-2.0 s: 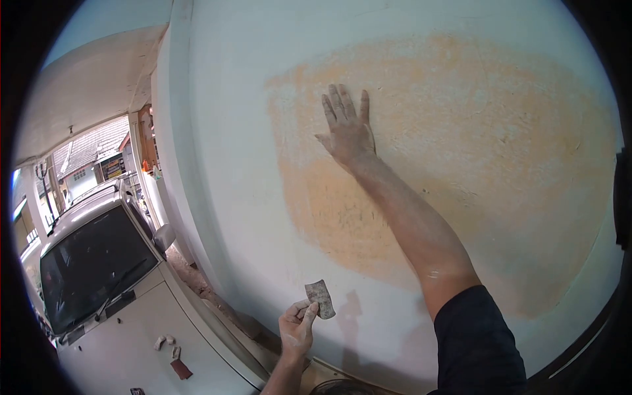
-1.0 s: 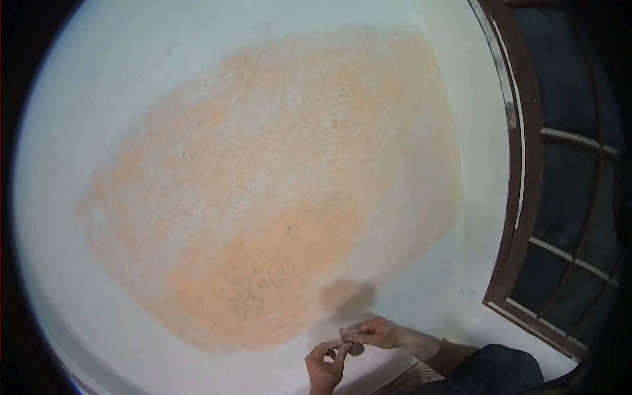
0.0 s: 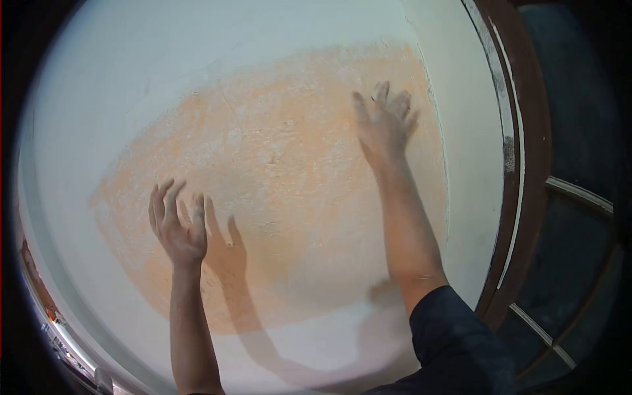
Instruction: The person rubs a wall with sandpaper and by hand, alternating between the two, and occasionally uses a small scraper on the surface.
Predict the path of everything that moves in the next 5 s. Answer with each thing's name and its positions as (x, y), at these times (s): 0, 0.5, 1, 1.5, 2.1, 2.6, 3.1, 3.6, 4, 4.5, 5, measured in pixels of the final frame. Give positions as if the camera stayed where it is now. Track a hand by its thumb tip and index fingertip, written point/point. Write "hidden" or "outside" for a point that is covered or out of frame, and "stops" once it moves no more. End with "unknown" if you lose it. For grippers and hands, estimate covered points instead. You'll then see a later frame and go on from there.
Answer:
small folded sandpaper piece: (385, 97) (381, 84) (328, 71) (309, 112) (383, 94) (386, 101) (367, 94) (394, 89) (406, 64) (345, 77) (373, 138)
left hand: (197, 199)/(182, 183) (251, 122)/(241, 91) (262, 114)/(241, 79) (260, 116)/(239, 82) (258, 113)/(236, 84) (257, 115)/(224, 83) (260, 120)/(236, 87) (262, 117)/(242, 86) (265, 122)/(244, 90) (261, 121)/(243, 89) (238, 135)/(220, 103)
right hand: (336, 104)/(379, 80) (322, 99)/(371, 69) (276, 115)/(303, 60) (290, 171)/(292, 110) (343, 120)/(373, 83) (345, 136)/(370, 98) (346, 117)/(363, 83) (355, 109)/(389, 78) (375, 76)/(400, 60) (312, 122)/(333, 67) (339, 199)/(365, 141)

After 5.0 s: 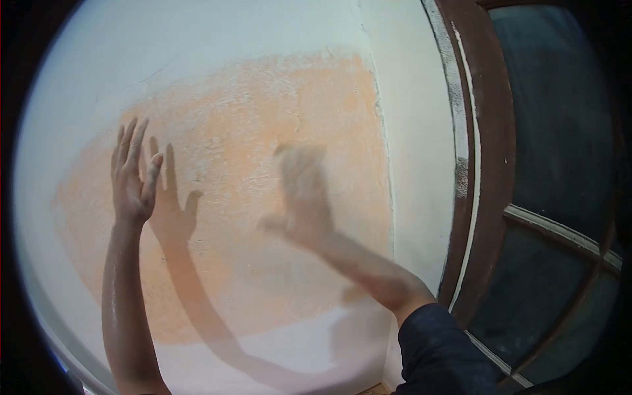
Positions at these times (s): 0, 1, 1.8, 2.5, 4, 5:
small folded sandpaper piece: (299, 157) (290, 233) (186, 197) (132, 137) (312, 125) (328, 163)
left hand: (160, 156)/(146, 122) (141, 199)/(121, 161) (109, 216)/(93, 183) (107, 218)/(91, 187) (245, 152)/(221, 122) (181, 227)/(164, 198)
right hand: (261, 221)/(290, 160) (262, 283)/(279, 234) (168, 244)/(178, 186) (124, 192)/(135, 129) (280, 179)/(300, 121) (289, 195)/(326, 156)

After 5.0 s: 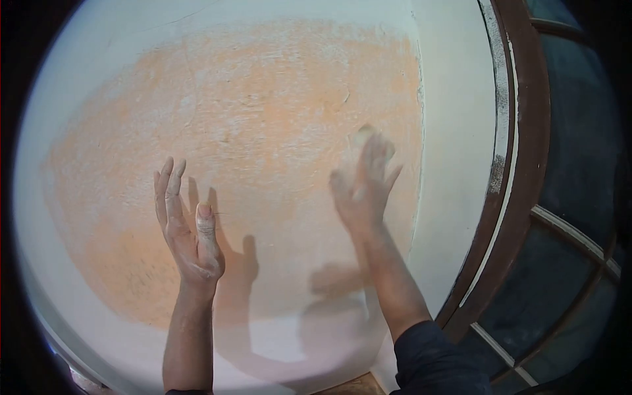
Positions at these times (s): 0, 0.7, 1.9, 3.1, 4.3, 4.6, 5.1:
small folded sandpaper piece: (371, 144) (308, 121) (367, 111) (430, 113) (425, 124) (412, 225) (417, 191)
left hand: (206, 202)/(182, 163) (169, 218)/(141, 186) (185, 266)/(158, 222) (294, 240)/(294, 214) (338, 255)/(334, 229) (319, 253)/(317, 231) (348, 252)/(348, 234)
right hand: (324, 174)/(369, 137) (265, 146)/(309, 115) (327, 124)/(373, 99) (384, 131)/(424, 108) (384, 155)/(418, 118) (380, 250)/(404, 219) (387, 221)/(411, 191)

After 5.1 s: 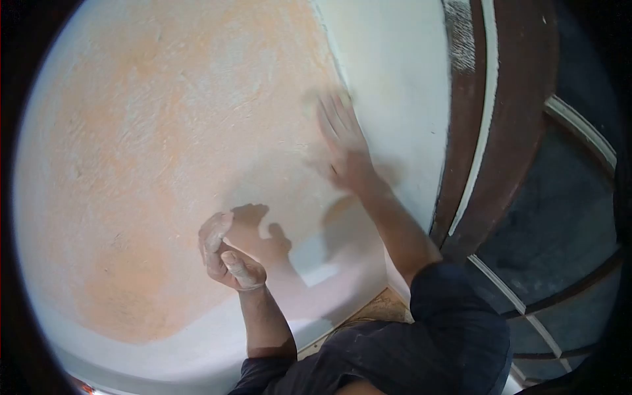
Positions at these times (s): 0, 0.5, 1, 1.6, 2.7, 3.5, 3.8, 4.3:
small folded sandpaper piece: (329, 100) (252, 2) (228, 43) (185, 37) (91, 199) (31, 193) (152, 283) (100, 267)
left hand: (229, 257)/(231, 220) (203, 274)/(205, 246) (203, 278)/(210, 254) (184, 319)/(175, 279) (141, 340)/(147, 315) (130, 355)/(130, 334) (135, 361)/(135, 342) (130, 371)/(132, 353)
right hand: (302, 159)/(319, 103) (199, 80)/(240, 6) (189, 118)/(220, 39) (152, 116)/(182, 29) (109, 247)/(88, 197) (54, 226)/(31, 186) (157, 314)/(142, 279) (120, 308)/(100, 276)

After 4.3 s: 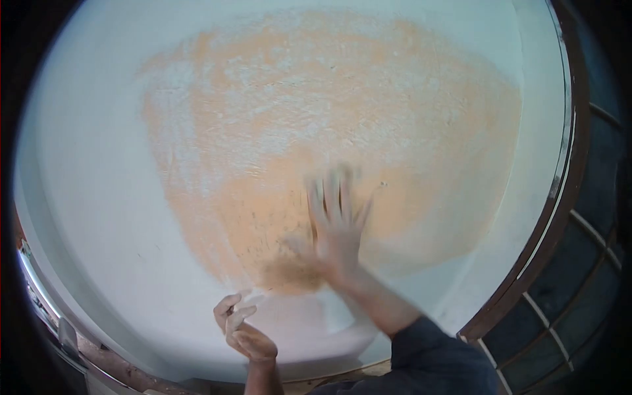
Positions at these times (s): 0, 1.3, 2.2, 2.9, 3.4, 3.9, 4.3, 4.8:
small folded sandpaper piece: (333, 180) (205, 167) hidden (195, 85) (179, 68) (199, 37) (172, 78) (170, 41)
left hand: (234, 337)/(249, 309) (173, 347)/(184, 320) (230, 378)/(174, 276) (140, 227)/(144, 151) (94, 177)/(119, 128) (80, 136)/(103, 92) (62, 129)/(83, 97) (66, 116)/(93, 91)
right hand: (282, 241)/(312, 188) (172, 235)/(188, 183) (192, 231)/(200, 180) (157, 149)/(190, 93) (139, 132)/(180, 71) (142, 96)/(193, 35) (120, 136)/(154, 69) (114, 121)/(157, 45)

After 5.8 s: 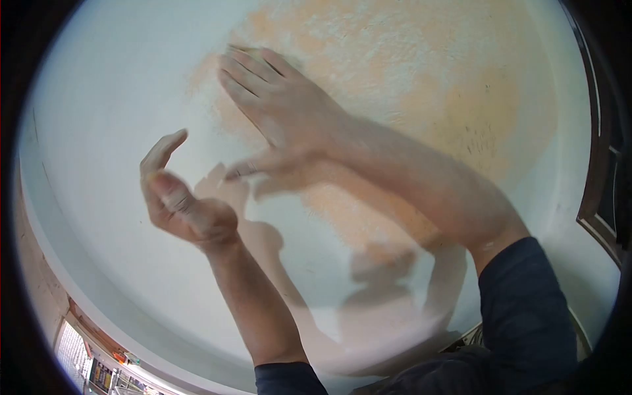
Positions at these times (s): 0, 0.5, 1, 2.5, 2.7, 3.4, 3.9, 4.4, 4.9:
small folded sandpaper piece: (247, 59) (261, 86) (259, 71) (287, 130) (298, 131) (319, 188) (295, 149) (263, 99) (373, 248)
left hand: (145, 178)/(175, 137) (153, 186)/(176, 151) (201, 196)/(173, 146) (193, 277)/(207, 199) (201, 281)/(213, 203) (237, 321)/(215, 249) (270, 291)/(240, 208) (267, 321)/(217, 222) (275, 363)/(228, 226)
right hand: (238, 187)/(230, 78) (241, 203)/(244, 103) (214, 173)/(229, 71) (266, 199)/(272, 132) (277, 197)/(283, 130) (291, 249)/(305, 186) (200, 133)/(216, 66) (228, 175)/(240, 90) (327, 295)/(354, 224)

